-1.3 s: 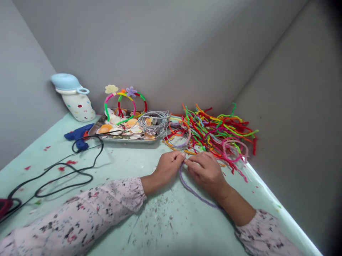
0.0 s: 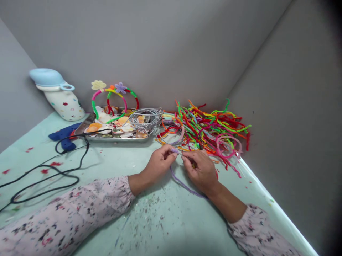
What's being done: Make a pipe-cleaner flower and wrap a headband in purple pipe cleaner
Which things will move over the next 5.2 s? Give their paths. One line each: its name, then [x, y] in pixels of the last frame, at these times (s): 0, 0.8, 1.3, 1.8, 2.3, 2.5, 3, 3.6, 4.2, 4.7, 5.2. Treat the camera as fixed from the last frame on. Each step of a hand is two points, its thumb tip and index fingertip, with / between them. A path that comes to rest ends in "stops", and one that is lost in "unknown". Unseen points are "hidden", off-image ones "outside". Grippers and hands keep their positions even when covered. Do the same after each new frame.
light purple pipe cleaner: [174, 176] [174, 175] [175, 171] [176, 165] [176, 164] [178, 163] [177, 162] [180, 158] [181, 157] [178, 156] [178, 159]
left hand: [177, 154]/[177, 156] [177, 155]/[177, 156] [178, 154]/[179, 153] [178, 153]/[179, 152] [179, 154]/[180, 153] [181, 156]/[181, 151] [176, 152]/[176, 157] [177, 154]/[177, 160] [178, 155]/[177, 161] [175, 151]/[174, 157] [178, 152]/[176, 164]

